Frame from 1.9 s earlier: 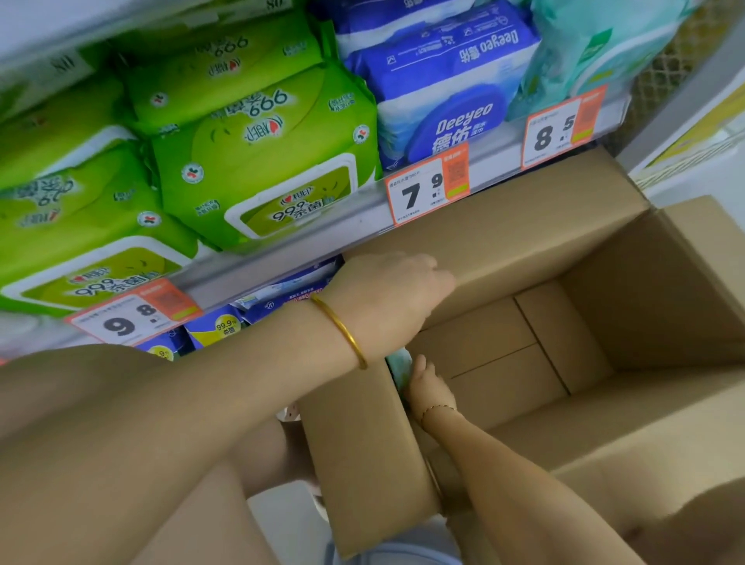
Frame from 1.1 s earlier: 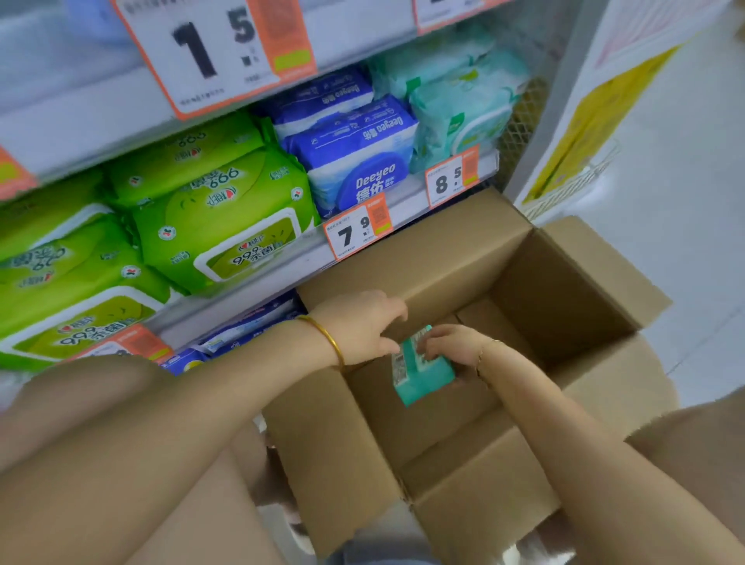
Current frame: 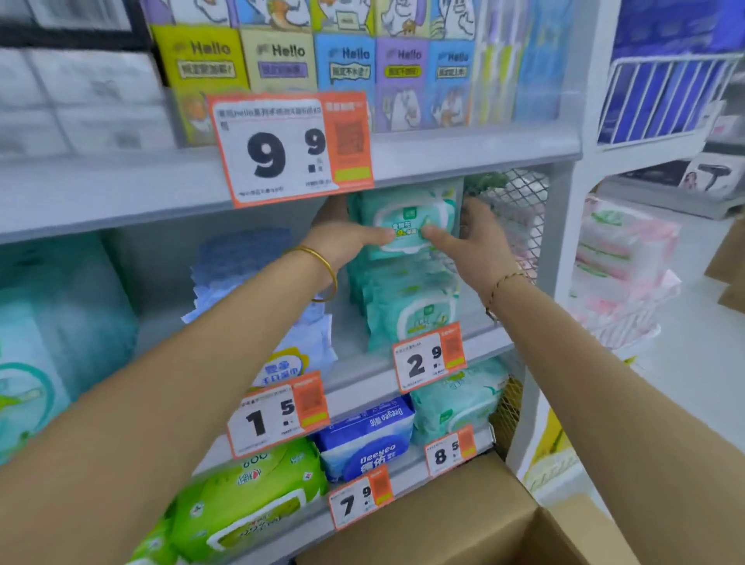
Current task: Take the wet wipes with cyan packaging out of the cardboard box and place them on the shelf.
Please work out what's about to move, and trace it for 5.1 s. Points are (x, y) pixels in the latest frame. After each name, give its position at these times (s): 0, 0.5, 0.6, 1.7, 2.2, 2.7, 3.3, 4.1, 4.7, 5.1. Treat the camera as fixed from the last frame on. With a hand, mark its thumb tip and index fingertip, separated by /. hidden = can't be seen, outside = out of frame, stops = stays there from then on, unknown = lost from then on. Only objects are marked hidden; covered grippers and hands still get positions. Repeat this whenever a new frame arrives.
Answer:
cyan wet wipes pack: (407, 218) (421, 203) (418, 207) (378, 233) (373, 233) (359, 239) stops
left hand: (409, 234)/(373, 202) (401, 236)/(384, 215) (398, 237)/(391, 223) (370, 234)/(345, 223) (363, 234)/(342, 233) (366, 232)/(342, 229) (415, 271)/(388, 252) (412, 273)/(371, 264) (388, 273)/(364, 250) (250, 361)/(226, 310)
right hand: (422, 225)/(440, 210) (425, 215)/(444, 191) (421, 218)/(441, 197) (403, 226)/(391, 225) (398, 215)/(387, 223) (398, 208)/(393, 232) (453, 216)/(404, 249) (445, 230)/(418, 254) (440, 245)/(440, 245) (260, 345)/(299, 288)

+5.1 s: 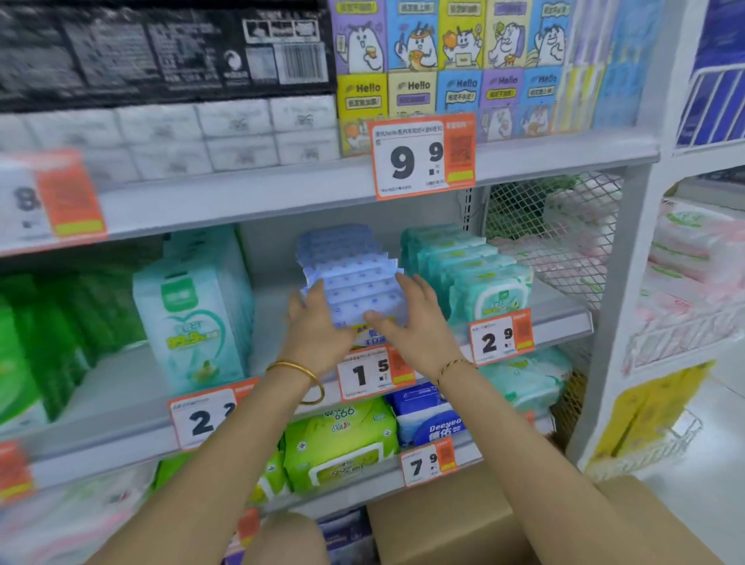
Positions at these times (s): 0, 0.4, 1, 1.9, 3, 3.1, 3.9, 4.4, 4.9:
left hand: (358, 326)/(336, 286) (345, 334)/(340, 302) (332, 341)/(326, 310) (336, 279)/(341, 294) (206, 322)/(212, 284) (139, 319)/(133, 292) (157, 284)/(191, 293) outside outside
right hand: (367, 313)/(395, 270) (379, 312)/(399, 281) (384, 318)/(412, 278) (370, 299)/(376, 275) (291, 312)/(283, 282) (247, 308)/(263, 286) (229, 265)/(199, 295) (23, 336)/(51, 319) (37, 314)/(68, 331)

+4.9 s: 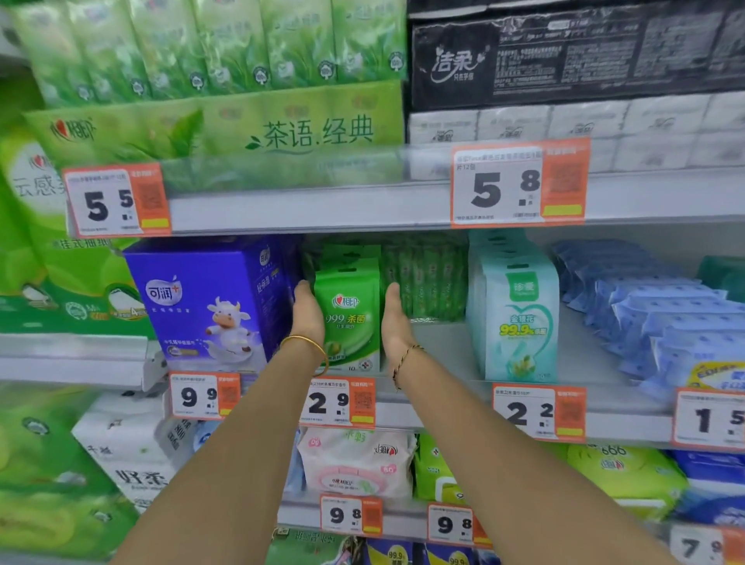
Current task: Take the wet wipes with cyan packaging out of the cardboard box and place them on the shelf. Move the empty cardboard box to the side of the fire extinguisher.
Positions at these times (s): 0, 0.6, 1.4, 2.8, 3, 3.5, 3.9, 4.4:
left hand: (309, 279)/(338, 285) (339, 339)/(347, 316) (557, 538)/(564, 452) unknown
right hand: (391, 278)/(382, 297) (367, 337)/(365, 315) (610, 521)/(574, 455) outside unknown

